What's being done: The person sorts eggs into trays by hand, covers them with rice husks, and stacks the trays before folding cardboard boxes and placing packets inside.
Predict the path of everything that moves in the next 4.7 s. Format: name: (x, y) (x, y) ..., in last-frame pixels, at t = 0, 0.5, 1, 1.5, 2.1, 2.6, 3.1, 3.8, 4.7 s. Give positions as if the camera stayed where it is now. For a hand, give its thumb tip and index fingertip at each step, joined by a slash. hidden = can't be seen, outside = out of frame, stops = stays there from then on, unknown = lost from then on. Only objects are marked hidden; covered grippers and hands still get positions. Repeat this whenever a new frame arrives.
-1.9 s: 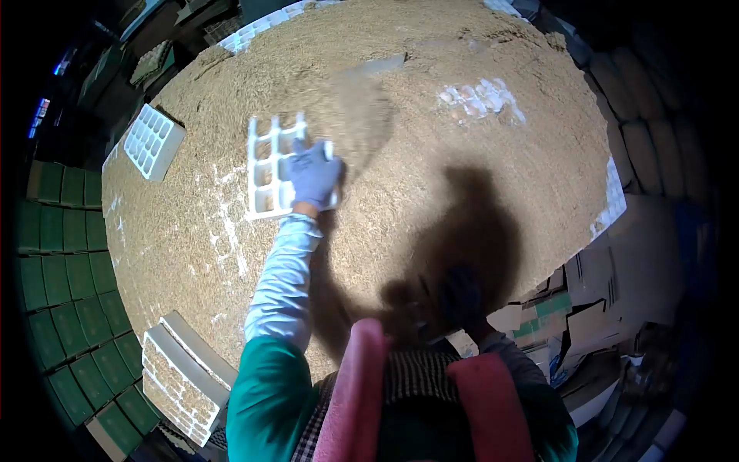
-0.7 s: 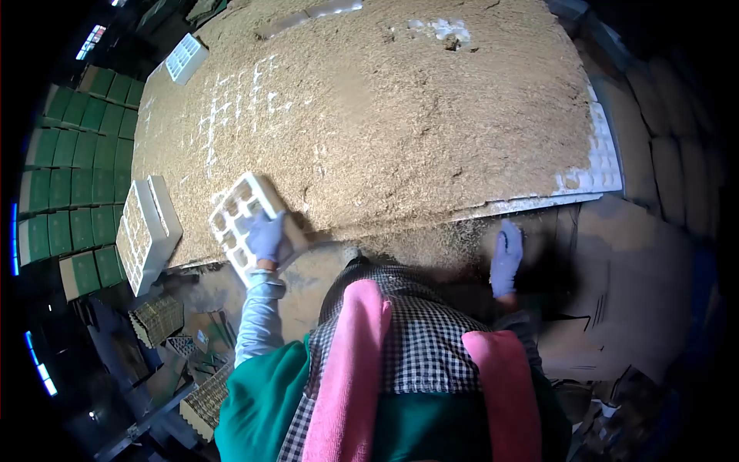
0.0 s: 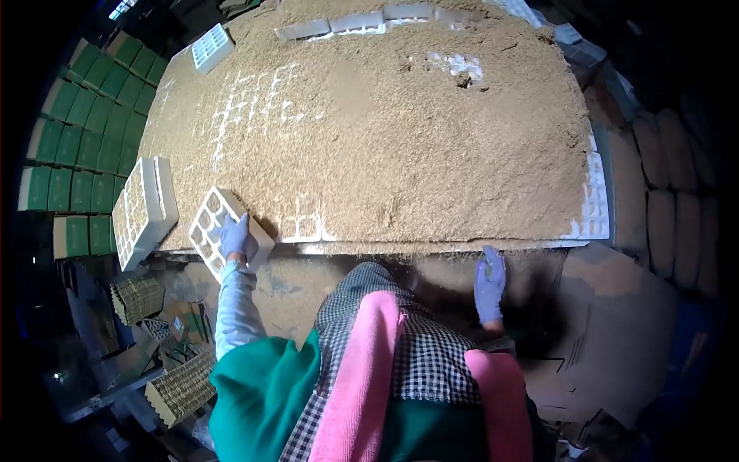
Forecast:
white foam tray with twelve open cells: (227, 234) (360, 86) (288, 88) (384, 62) (548, 190) (484, 164) (346, 47) (431, 124) (553, 182)
left hand: (251, 215)/(233, 211) (399, 95)/(387, 92) (317, 73)/(302, 71) (413, 81)/(401, 67) (540, 243)/(550, 222) (487, 204)/(495, 188) (356, 67)/(359, 53) (453, 146)/(445, 127) (576, 211)/(567, 199)
right hand: (481, 262)/(486, 249) (477, 209)/(488, 200) (464, 236)/(476, 226) (502, 213)/(509, 203) (579, 245)/(582, 205) (525, 198)/(513, 161) (401, 65)/(399, 43) (547, 207)/(549, 189) (606, 223)/(595, 226)

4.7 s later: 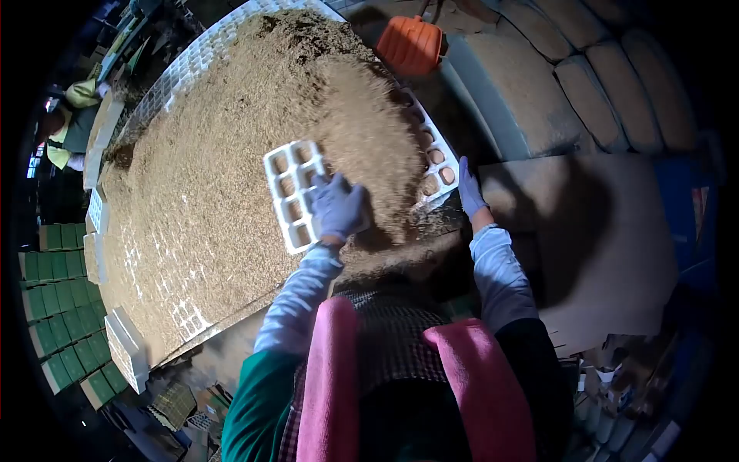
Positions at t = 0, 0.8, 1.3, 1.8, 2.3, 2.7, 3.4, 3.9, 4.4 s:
white foam tray with twelve open cells: (307, 194) (200, 256) (250, 178) (234, 97) (202, 168) (263, 93) (259, 185) (397, 105) (213, 313)
left hand: (362, 198)/(345, 191) (220, 232)/(198, 237) (277, 144)/(257, 159) (251, 74)/(247, 76) (217, 148)/(194, 147) (296, 80)/(284, 87) (283, 170)/(272, 172) (424, 142)/(416, 129) (216, 286)/(215, 290)
right hand: (459, 159)/(458, 165) (467, 178)/(466, 171) (460, 188)/(462, 179) (452, 182)/(453, 174) (462, 194)/(464, 186) (457, 194)/(457, 180) (447, 191)/(452, 171) (462, 184)/(466, 165) (412, 192)/(431, 169)

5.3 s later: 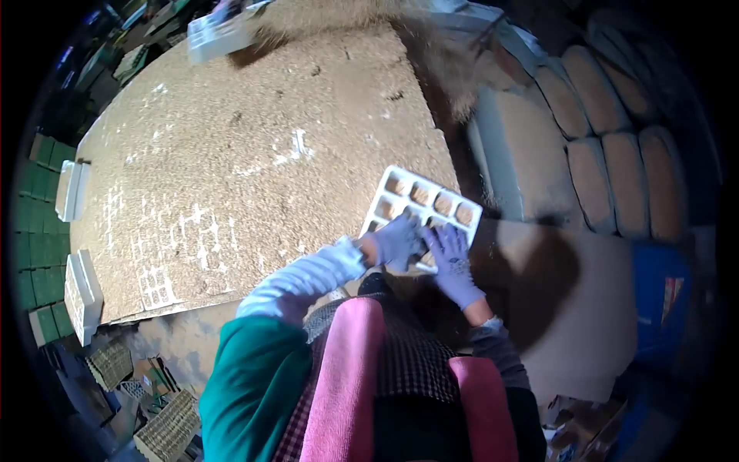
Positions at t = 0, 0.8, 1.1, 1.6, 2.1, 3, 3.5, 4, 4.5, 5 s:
white foam tray with twelve open cells: (420, 219) (197, 174) (335, 54) (212, 139) (335, 41) (177, 132) (198, 231) (494, 294) hidden hidden
left hand: (411, 268)/(414, 250) (233, 227)/(216, 225) (232, 225)/(215, 223) (231, 226)/(214, 224) (232, 226)/(214, 224) (166, 262)/(153, 256) (167, 261)/(156, 254) (175, 280)/(172, 273) (257, 272)/(260, 276) (248, 275)/(261, 266)
right hand: (422, 261)/(428, 229) (213, 202)/(197, 182) (323, 85)/(331, 61) (230, 162)/(219, 144) (310, 60)/(329, 37) (174, 159)/(184, 130) (201, 273)/(200, 236) (471, 284)/(498, 265) (479, 216)/(475, 209) (455, 195)/(451, 196)

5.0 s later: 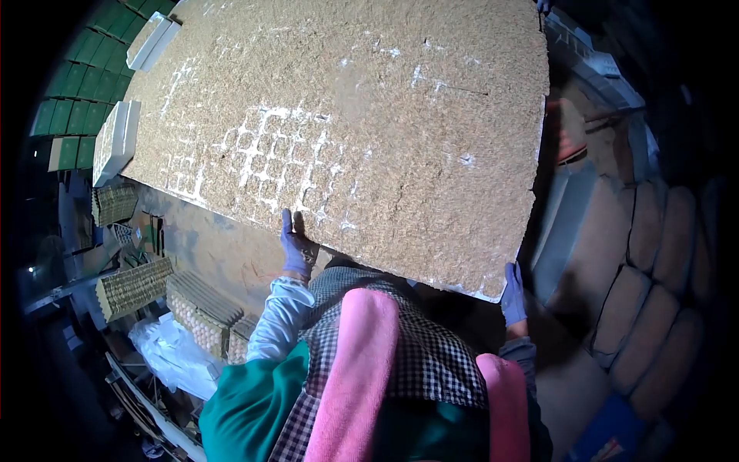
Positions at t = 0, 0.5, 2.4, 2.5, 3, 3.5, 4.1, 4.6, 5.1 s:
row of husk-filled foam trays: (416, 219) (401, 221) (203, 131) stops
row of husk-filled foam trays: (445, 118) (445, 118) (453, 126) (453, 126) (396, 116) (202, 125) (211, 124) stops
left hand: (281, 214)/(298, 210) (305, 234)/(314, 228) (361, 110)/(369, 114) (364, 106)/(372, 107) (301, 133)/(313, 125) (143, 166)/(155, 156) (276, 227)/(283, 210) (400, 276)/(428, 258) (401, 275)/(427, 266)
right hand: (509, 263)/(505, 258) (505, 287)/(493, 284) (531, 165)/(536, 169) (529, 167)/(529, 171) (491, 252)/(504, 234) (242, 146)/(271, 134) (445, 250)/(472, 261) (455, 330)/(468, 331) (265, 316)/(260, 319)

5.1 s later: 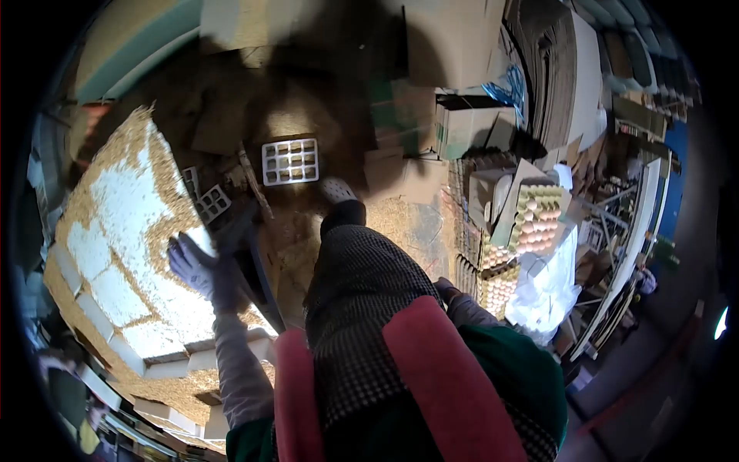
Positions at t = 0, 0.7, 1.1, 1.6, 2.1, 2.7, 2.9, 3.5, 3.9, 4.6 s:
small bunch of brown cardboard sheets: (385, 170) (385, 170) (385, 170) (374, 171) (354, 201) (360, 193) (342, 192) (387, 191) (318, 251) outside
thick bunch of brown cardboard sheets: (423, 179) (423, 179) (423, 179) (409, 180) (401, 198) (405, 173) (384, 152) (390, 124) (248, 175) (265, 427)
left hand: (215, 240)/(179, 234) (267, 140)/(270, 124) (275, 105)/(274, 101) (289, 174)/(292, 167) (351, 179)/(343, 169) (341, 174)/(341, 168) (316, 177)/(319, 172) (343, 200)/(316, 163) (270, 341)/(208, 326) outside
right hand: (423, 281)/(433, 279) (426, 208)/(444, 200) (421, 178)/(430, 173) (411, 179)/(433, 165) (409, 196)/(414, 191) (416, 186)/(421, 177) (397, 164)/(401, 155) (423, 191)/(420, 176) (412, 232)/(394, 206) (260, 456)/(253, 450)

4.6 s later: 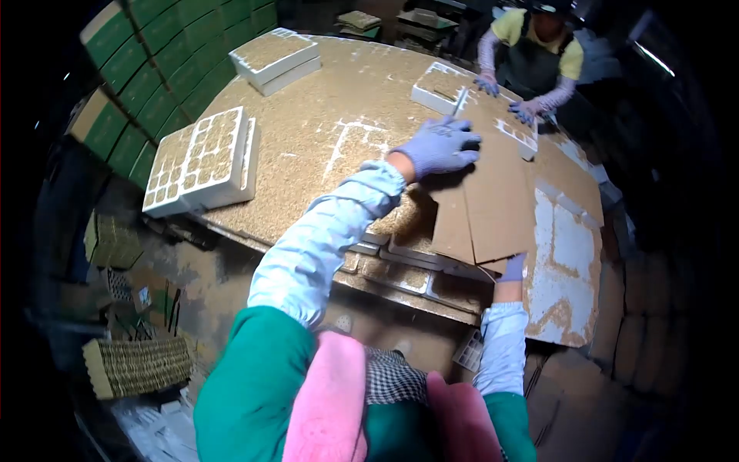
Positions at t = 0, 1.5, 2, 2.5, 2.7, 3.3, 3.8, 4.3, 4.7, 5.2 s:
small bunch of brown cardboard sheets: (485, 196) (289, 186) (278, 157) (363, 98) (358, 104) stops
thick bunch of brown cardboard sheets: (499, 256) (434, 127) (433, 141) stops
stack of husk-filled foam trays: (200, 162) (200, 162) (200, 162) (200, 162) (196, 161) (194, 163) (227, 125) (458, 194) (488, 215) (336, 126)
left hand: (475, 161)/(477, 144) (252, 164)/(259, 137) (226, 101)/(245, 87) (148, 144)/(153, 141) (158, 175)/(173, 178) (173, 188)/(188, 194) (187, 168)/(208, 174) (357, 128)/(379, 137) (312, 136)/(321, 131) (153, 173)/(154, 177)
right hand: (517, 231)/(509, 220) (424, 129)/(427, 131) (273, 134)/(313, 114) (347, 81)/(367, 80) (250, 138)/(263, 147) (243, 176)/(253, 168) (294, 168)/(303, 150) (535, 266)/(530, 259) (555, 309)/(555, 307) (232, 237)/(228, 240)

